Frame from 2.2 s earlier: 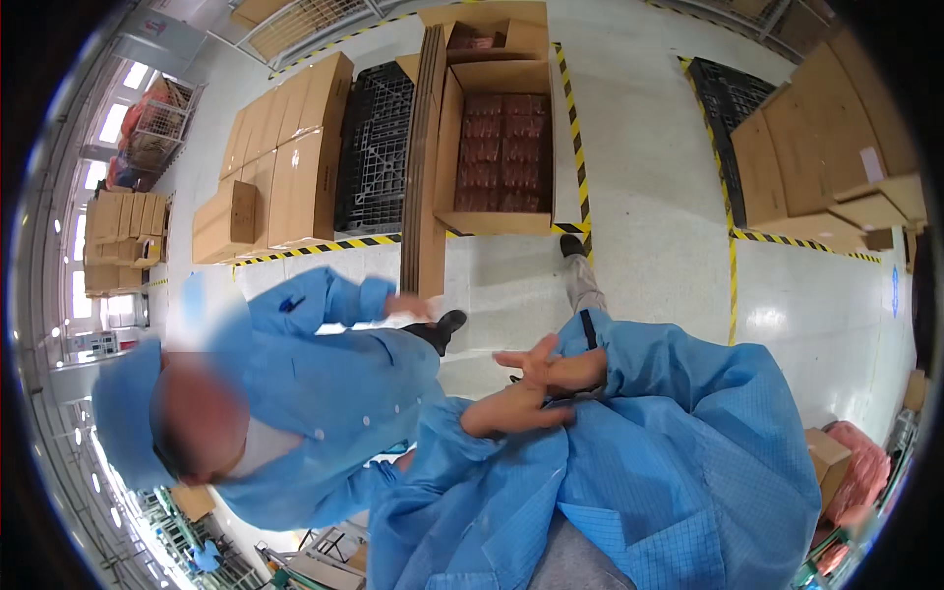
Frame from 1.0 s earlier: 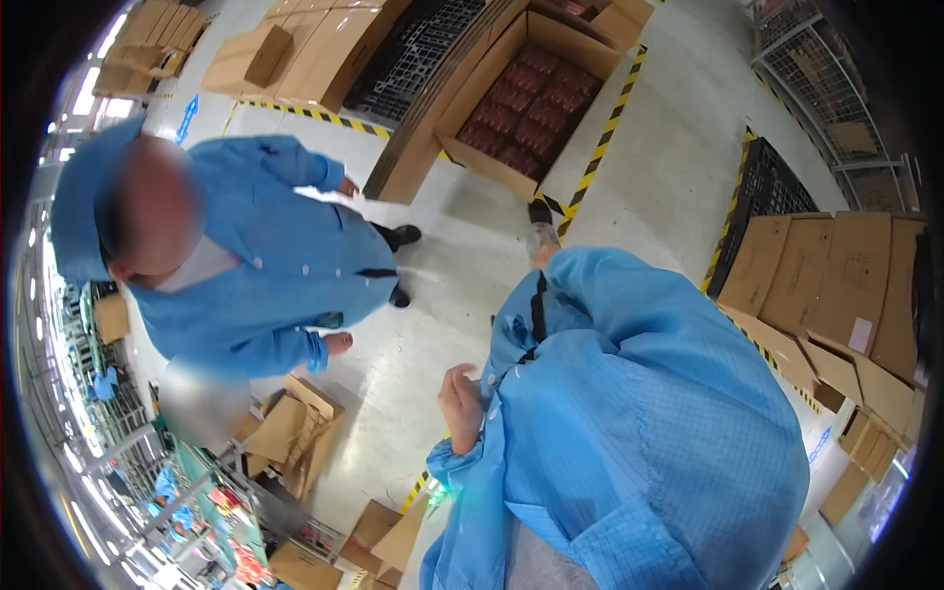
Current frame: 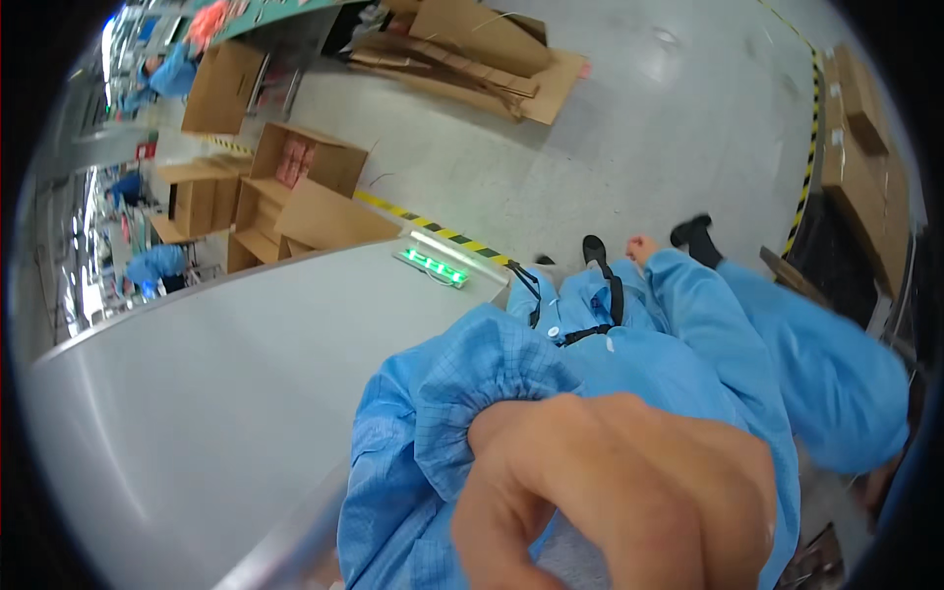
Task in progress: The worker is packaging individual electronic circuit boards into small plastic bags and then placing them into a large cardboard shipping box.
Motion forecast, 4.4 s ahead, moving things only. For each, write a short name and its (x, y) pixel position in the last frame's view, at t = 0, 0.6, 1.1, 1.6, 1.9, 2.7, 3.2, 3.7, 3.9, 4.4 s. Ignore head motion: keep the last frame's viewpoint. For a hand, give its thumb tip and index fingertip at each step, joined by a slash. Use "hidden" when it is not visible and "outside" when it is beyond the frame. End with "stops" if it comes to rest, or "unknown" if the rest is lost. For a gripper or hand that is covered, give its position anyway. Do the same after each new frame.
small circuit board: hidden hidden hidden (237, 26) (237, 26) (237, 26) (237, 26) (253, 32) (256, 33) (248, 25)
left hand: (630, 588)/(660, 583) (111, 185)/(112, 176) (115, 112)/(117, 105) (133, 84)/(135, 80) (228, 88)/(230, 89) (223, 56)/(221, 63) (224, 39)/(226, 42) (216, 34)/(219, 33) (212, 29)/(214, 30) (222, 18)/(223, 16)
right hand: (626, 244)/(628, 242) (541, 163)/(541, 168) (403, 63)/(408, 68) (317, 61)/(321, 62) (350, 84)/(354, 87) (175, 25)/(175, 20) (169, 21)/(167, 18) (245, 37)/(256, 23) (249, 37)/(258, 24) (241, 29)/(252, 20)

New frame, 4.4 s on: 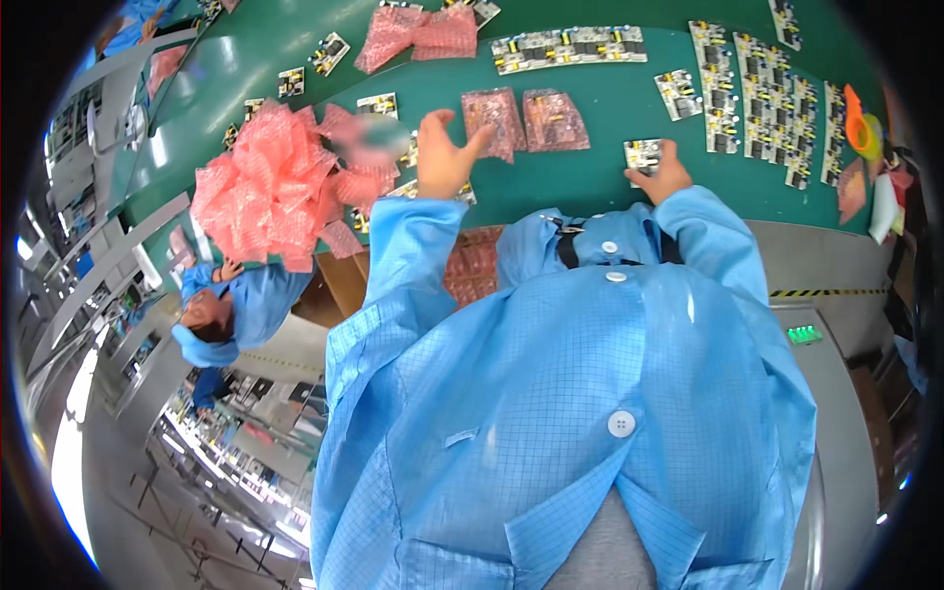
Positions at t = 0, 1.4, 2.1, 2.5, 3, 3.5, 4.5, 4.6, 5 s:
small circuit board: (645, 156) (671, 189) (657, 186) (658, 184) (658, 176) (644, 161) (627, 169) (629, 165) (649, 175)
pink bubble-wrap bag: hidden (628, 154) (630, 162) (646, 169) (648, 166) (631, 157) (618, 168) (619, 164) (638, 167)
left hand: (481, 131)/(445, 118) (639, 180)/(643, 171) (634, 178)/(635, 173) (646, 186)/(646, 180) (653, 189)/(654, 180) (596, 136)/(598, 122) (629, 169)/(643, 150) (624, 165)/(639, 148) (646, 167)/(660, 152)
right hand: (630, 170)/(660, 143) (677, 211)/(682, 200) (664, 209)/(673, 193) (665, 202)/(669, 191) (661, 194)/(664, 186) (660, 184)/(657, 168) (656, 188)/(647, 168) (662, 191)/(651, 169) (670, 202)/(662, 171)

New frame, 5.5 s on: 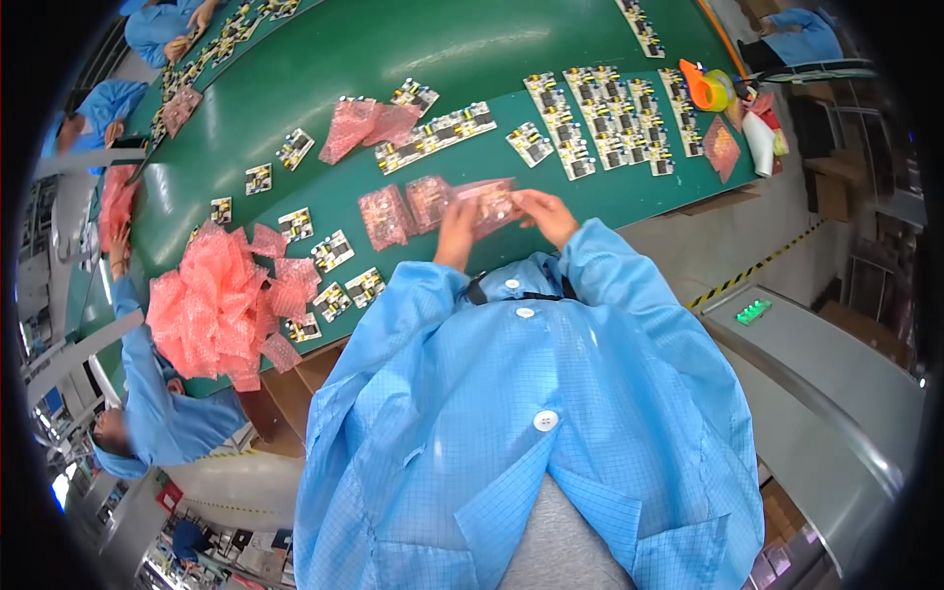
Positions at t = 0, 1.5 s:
small circuit board: (493, 205) (482, 164)
pink bubble-wrap bag: (484, 205) (482, 164)
left hand: (471, 198)/(482, 195) (460, 218)/(424, 195)
right hand: (513, 204)/(508, 198) (462, 203)/(462, 195)

